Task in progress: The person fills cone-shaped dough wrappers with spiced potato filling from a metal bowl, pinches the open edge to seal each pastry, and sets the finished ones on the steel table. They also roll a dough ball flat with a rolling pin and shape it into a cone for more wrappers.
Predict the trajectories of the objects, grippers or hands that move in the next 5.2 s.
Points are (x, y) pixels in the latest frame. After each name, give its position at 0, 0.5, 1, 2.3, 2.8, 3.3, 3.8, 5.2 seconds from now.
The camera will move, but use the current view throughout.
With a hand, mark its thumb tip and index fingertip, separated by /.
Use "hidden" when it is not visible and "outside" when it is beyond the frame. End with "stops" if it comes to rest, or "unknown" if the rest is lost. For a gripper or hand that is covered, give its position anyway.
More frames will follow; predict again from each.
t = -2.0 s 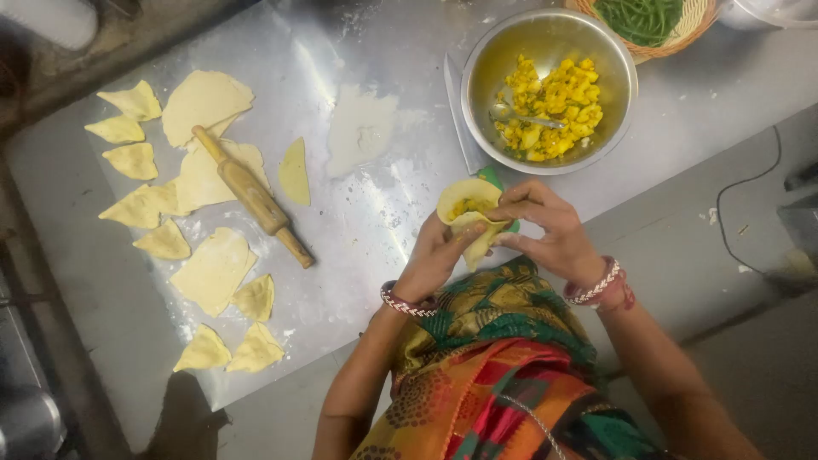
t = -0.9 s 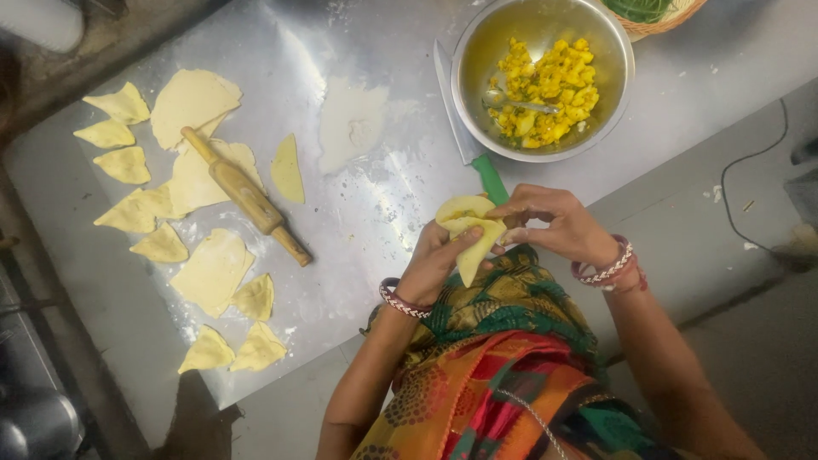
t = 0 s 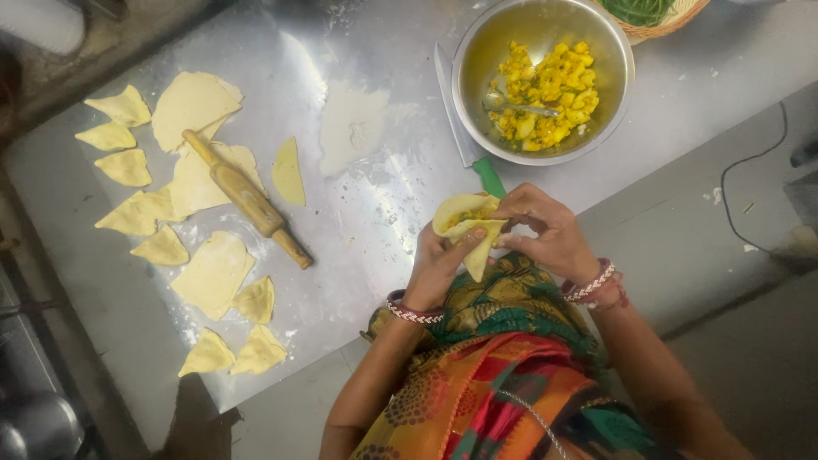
potato-filled dough samosa: (469, 227) (474, 231) (474, 229) (472, 215) (480, 195) (469, 179) (470, 175) (475, 197)
left hand: (482, 232)/(482, 205) (489, 245)/(486, 199) (486, 240)/(488, 214) (488, 223)/(483, 184) (499, 221)/(491, 173) (481, 197)/(477, 165) (485, 194)/(473, 155) (466, 194)/(463, 165)
right hand: (500, 242)/(494, 213) (503, 245)/(490, 221) (488, 259)/(474, 227) (490, 239)/(501, 164) (503, 216)/(506, 167) (513, 171)/(502, 147) (491, 192)/(496, 144) (493, 189)/(489, 176)

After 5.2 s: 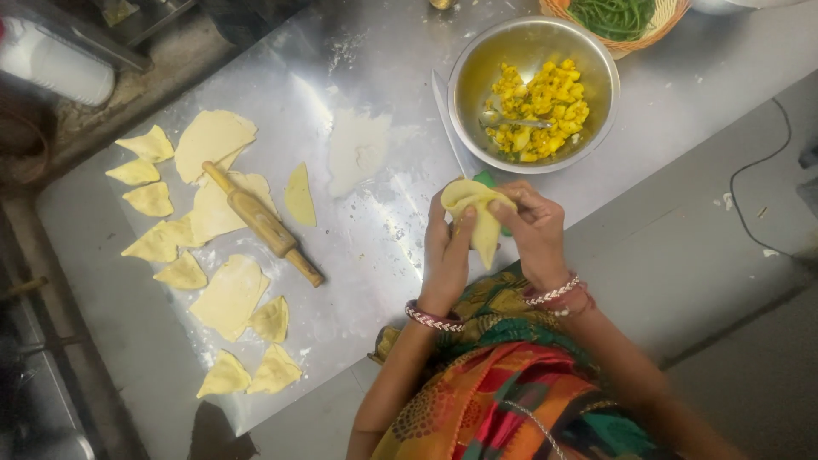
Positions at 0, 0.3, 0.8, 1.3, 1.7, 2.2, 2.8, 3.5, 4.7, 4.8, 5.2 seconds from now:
potato-filled dough samosa: (477, 213) (478, 217) (474, 223) (467, 223) (466, 220) (469, 216) (475, 226) (481, 233) (484, 230) (486, 230) (489, 239)
left hand: (468, 211)/(464, 184) (470, 207)/(469, 198) (473, 216)/(467, 203) (464, 211)/(463, 203) (465, 214)/(461, 195) (472, 214)/(463, 187) (487, 223)/(483, 202) (497, 234)/(496, 213) (506, 232)/(498, 207) (505, 232)/(500, 210) (506, 235)/(507, 221)
right hand: (494, 206)/(490, 194) (489, 206)/(488, 196) (487, 217)/(485, 204) (484, 223)/(481, 200) (496, 221)/(505, 186) (500, 222)/(503, 201) (506, 225)/(502, 212) (513, 233)/(516, 201) (517, 232)/(525, 205) (516, 233)/(531, 203) (517, 234)/(540, 204)

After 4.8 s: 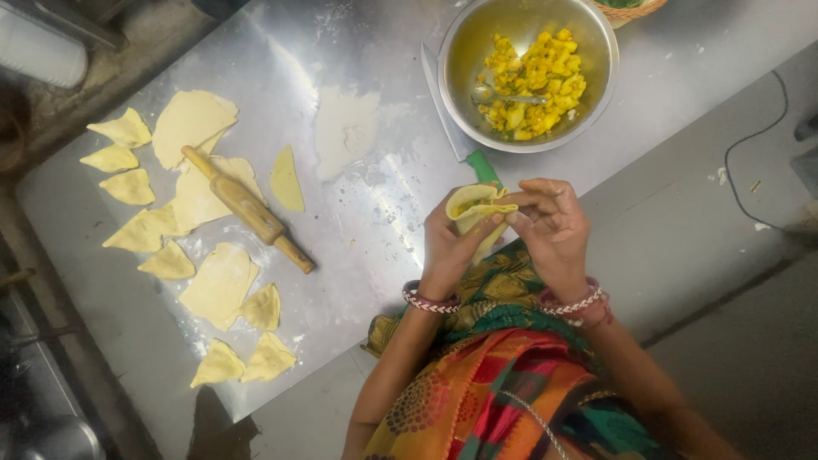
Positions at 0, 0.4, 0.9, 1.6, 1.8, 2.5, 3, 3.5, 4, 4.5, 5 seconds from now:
potato-filled dough samosa: (479, 213) (483, 223) (485, 220) (487, 215) (488, 216) (461, 203) (436, 187) (425, 174) (388, 131) (354, 120) (390, 108)
left hand: (499, 215)/(494, 191) (500, 219)/(501, 203) (492, 214)/(490, 193) (493, 224)/(473, 178) (493, 225)/(471, 176) (458, 251)/(433, 162) (422, 186)/(433, 154) (405, 170)/(422, 141) (361, 125)/(389, 100) (329, 115)/(349, 91) (350, 99)/(384, 69)
right hand: (511, 215)/(526, 184) (512, 217)/(536, 184) (521, 210)/(522, 180) (509, 217)/(501, 209) (505, 214)/(499, 212) (491, 200)/(483, 199) (470, 217)/(472, 175) (447, 223)/(443, 191) (436, 30)/outside (385, 2)/outside (451, 105)/(439, 95)

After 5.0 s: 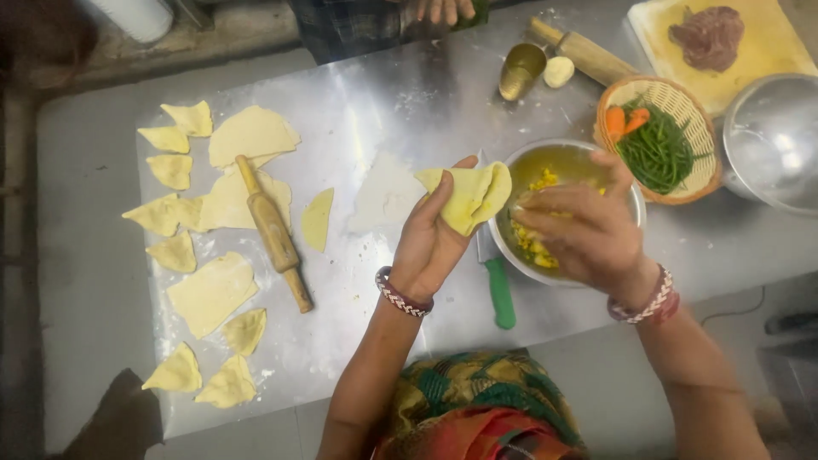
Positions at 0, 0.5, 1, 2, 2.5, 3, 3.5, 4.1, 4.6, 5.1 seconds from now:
potato-filled dough samosa: (469, 194) (518, 234) (525, 238) (529, 252) (530, 247) (489, 215) (462, 187) (516, 228) (519, 255) (529, 288)
left hand: (442, 174)/(476, 161) (489, 206)/(533, 207) (493, 213)/(536, 213) (509, 222)/(546, 223) (506, 218)/(539, 219) (463, 190)/(500, 185) (444, 172)/(464, 160) (495, 205)/(530, 198) (506, 237)/(539, 226) (518, 258)/(548, 261)
right hand: (532, 218)/(528, 207) (536, 276)/(515, 269) (530, 288)/(513, 279) (531, 302)/(536, 257) (547, 295)/(557, 251) (539, 128)/(549, 98) (495, 61)/(523, 68) (518, 295)/(513, 286) (519, 300)/(515, 284) (546, 313)/(544, 284)

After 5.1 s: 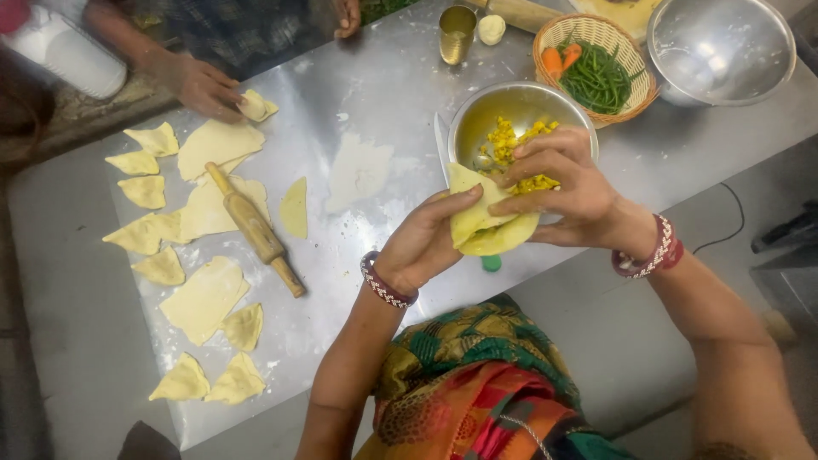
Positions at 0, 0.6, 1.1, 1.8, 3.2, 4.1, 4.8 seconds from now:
potato-filled dough samosa: (487, 216) (494, 226) (494, 223) (458, 202) (440, 203) (441, 214) (441, 218)
left hand: (470, 189)/(500, 188) (486, 205)/(515, 195) (489, 206)/(514, 186) (476, 210)/(461, 172) (448, 200)/(436, 175) (447, 208)/(442, 183) (446, 232)/(439, 195)
right hand: (508, 237)/(497, 206) (510, 254)/(505, 235) (516, 245)/(512, 227) (482, 188)/(473, 190) (455, 205)/(447, 207) (449, 221)/(439, 221) (449, 224)/(439, 228)

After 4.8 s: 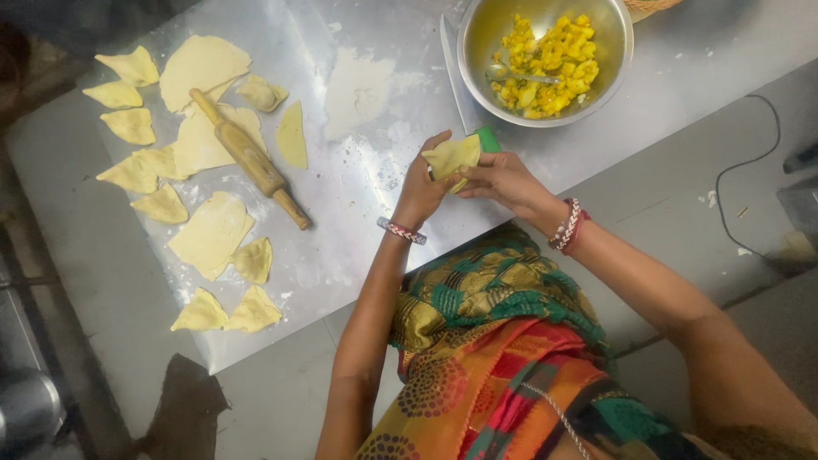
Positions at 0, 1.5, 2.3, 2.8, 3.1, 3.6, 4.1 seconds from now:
potato-filled dough samosa: (454, 160) (435, 188) (437, 182) (432, 180) (430, 174) stops
left hand: (460, 175)/(451, 133) (424, 199)/(418, 182) (432, 194)/(424, 172) (416, 192)/(411, 168) (425, 218)/(436, 186) (427, 217)/(430, 187) (425, 210)/(422, 185)
right hand: (464, 167)/(452, 170) (448, 189)/(438, 171) (442, 194)/(435, 165) (467, 189)/(455, 169) (463, 209)/(445, 187) (464, 199)/(448, 177) (471, 195)/(454, 176)

